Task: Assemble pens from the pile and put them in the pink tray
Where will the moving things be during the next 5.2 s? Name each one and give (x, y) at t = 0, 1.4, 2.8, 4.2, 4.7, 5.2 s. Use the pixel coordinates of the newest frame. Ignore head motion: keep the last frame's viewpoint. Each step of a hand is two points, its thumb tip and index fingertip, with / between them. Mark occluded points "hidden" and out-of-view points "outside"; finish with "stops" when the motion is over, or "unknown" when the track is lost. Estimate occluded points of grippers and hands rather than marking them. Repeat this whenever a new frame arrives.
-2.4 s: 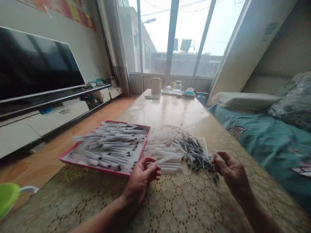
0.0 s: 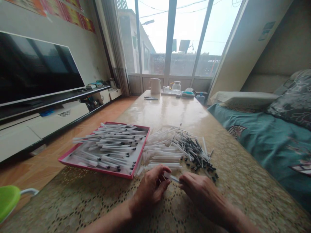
translucent white pen: (175, 179) (175, 186) (171, 172) (169, 170) stops
left hand: (170, 180)/(171, 176) (168, 175)/(156, 191) (163, 169)/(161, 170) stops
right hand: (183, 185)/(183, 189) (183, 186)/(190, 192) (190, 172)/(196, 188) (189, 173)/(190, 184) (188, 175)/(189, 181) (188, 174)/(188, 181)

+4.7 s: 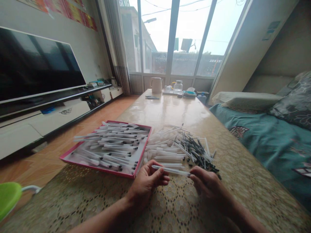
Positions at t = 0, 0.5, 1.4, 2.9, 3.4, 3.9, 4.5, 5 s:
translucent white pen: (172, 170) (172, 170) (172, 170) (166, 164) (166, 174) (162, 173) stops
thin pen refill: hidden hidden hidden (214, 155) (203, 153) hidden hidden hidden
left hand: (166, 169)/(162, 170) (166, 169)/(161, 170) (166, 169)/(162, 169) (161, 164)/(158, 163) (171, 178)/(169, 164) (129, 143)/(134, 143) (116, 141)/(119, 141) (170, 184)/(174, 185)
right hand: (191, 176)/(191, 182) (191, 175)/(190, 182) (190, 177)/(189, 178) (222, 156)/(222, 160) (211, 159)/(209, 162) (208, 160)/(206, 163) (207, 161)/(206, 166) (200, 167)/(202, 177)

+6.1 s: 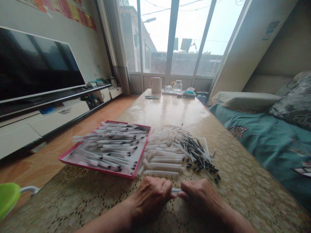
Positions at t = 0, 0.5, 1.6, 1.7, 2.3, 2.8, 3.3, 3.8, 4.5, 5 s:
translucent white pen: (176, 190) (196, 172) (175, 179) (175, 176) (173, 173) (173, 172) stops
left hand: (174, 195)/(167, 193) (166, 177)/(161, 192) (173, 179)/(170, 178) (170, 176)/(167, 174) (167, 171)/(163, 172) (167, 171)/(163, 171) (167, 171)/(163, 171) stops
right hand: (178, 193)/(187, 196) (190, 178)/(196, 185) (183, 182)/(181, 185) (191, 175)/(191, 187) (192, 175)/(196, 186) (190, 178)/(192, 183) (192, 174)/(193, 185) (191, 177)/(191, 182) (191, 177)/(190, 181) (201, 165)/(200, 166)

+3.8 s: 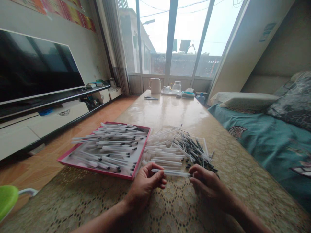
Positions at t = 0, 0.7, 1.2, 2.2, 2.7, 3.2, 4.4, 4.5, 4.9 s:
translucent white pen: (172, 173) (171, 173) (171, 171) (168, 165) (161, 174) (161, 174) hidden hidden hidden
left hand: (166, 171)/(162, 171) (166, 172)/(162, 172) (165, 170)/(161, 170) (163, 168)/(159, 160) (178, 208)/(182, 198) (124, 137)/(129, 139) (166, 187)/(168, 183) (165, 185)/(167, 183) (169, 188)/(169, 189)
right hand: (190, 177)/(190, 182) (190, 177)/(189, 181) (200, 166)/(199, 167) (214, 154)/(213, 154) (207, 159)/(205, 158) (205, 160)/(202, 159) (191, 182)/(194, 188) (194, 181)/(197, 189) (183, 191)/(184, 196)

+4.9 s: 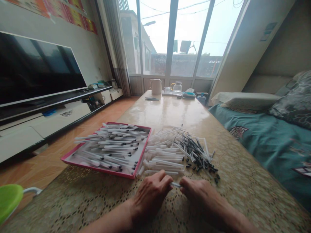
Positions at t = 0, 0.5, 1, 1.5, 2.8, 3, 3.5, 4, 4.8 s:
translucent white pen: (176, 185) (176, 189) (195, 167) (176, 179) (172, 172) stops
left hand: (169, 187)/(169, 188) (172, 185)/(165, 195) (164, 164)/(162, 176) (178, 185)/(174, 174) (166, 169)/(163, 171) stops
right hand: (183, 189)/(185, 195) (178, 193)/(183, 197) (196, 171)/(199, 178) (181, 183)/(183, 190) (189, 175)/(191, 181) (190, 173)/(193, 186) (189, 176)/(190, 182) stops

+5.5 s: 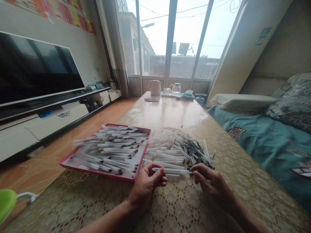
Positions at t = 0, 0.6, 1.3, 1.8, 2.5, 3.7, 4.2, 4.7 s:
translucent white pen: (172, 171) (167, 164) (164, 177) (164, 177) hidden hidden hidden hidden
translucent white pen: hidden hidden hidden hidden (184, 186) (179, 189) (187, 174) (180, 177)
left hand: (166, 168)/(163, 170) (162, 166)/(158, 159) (157, 185)/(162, 181) (114, 146)/(117, 147) (176, 188)/(178, 190) (174, 185)/(167, 196) (164, 163)/(161, 176) (171, 178)/(169, 167)
right hand: (194, 173)/(191, 174) (217, 157)/(216, 158) (210, 161)/(207, 159) (209, 161)/(207, 161) (193, 182)/(192, 185) (182, 192)/(188, 195) (190, 180)/(194, 186) (185, 183)/(187, 188)

